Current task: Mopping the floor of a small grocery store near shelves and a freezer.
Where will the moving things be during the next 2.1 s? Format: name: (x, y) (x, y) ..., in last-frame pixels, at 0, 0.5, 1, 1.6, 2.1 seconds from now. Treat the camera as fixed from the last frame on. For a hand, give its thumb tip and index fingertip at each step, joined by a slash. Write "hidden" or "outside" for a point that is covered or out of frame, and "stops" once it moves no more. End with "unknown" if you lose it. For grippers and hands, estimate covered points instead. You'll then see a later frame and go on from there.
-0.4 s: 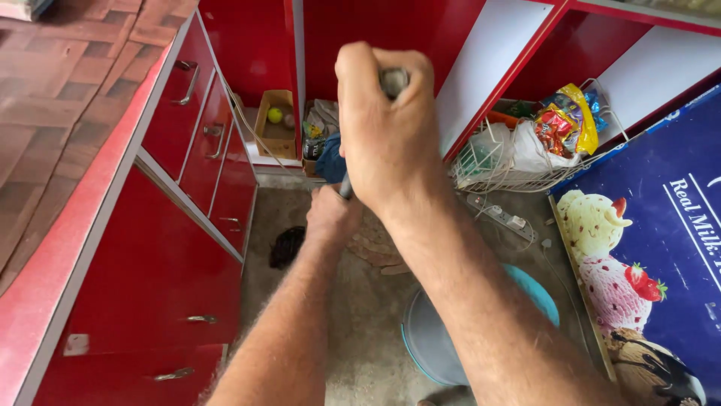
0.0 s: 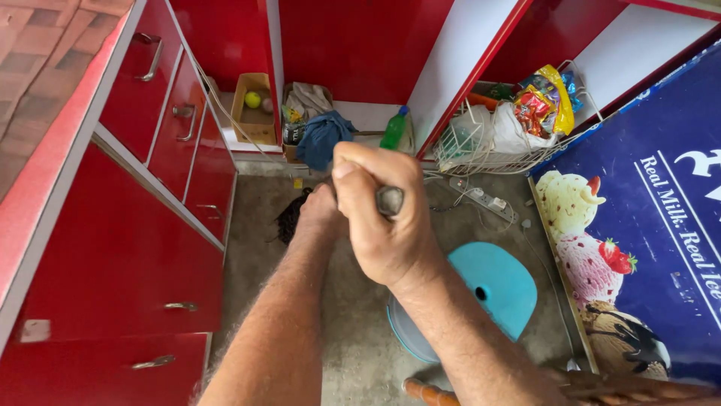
mop with grey handle and dark string head: (336, 200) (359, 191) (367, 193) (336, 214) (370, 246)
left hand: (367, 195)/(352, 192) (367, 201)/(359, 195) (379, 204)/(350, 207) (365, 240)/(348, 221) (381, 257)/(354, 247)
right hand: (342, 163)/(365, 196) (393, 115)/(410, 160) (396, 84)/(412, 142) (324, 95)/(350, 153) (464, 122)/(430, 201)

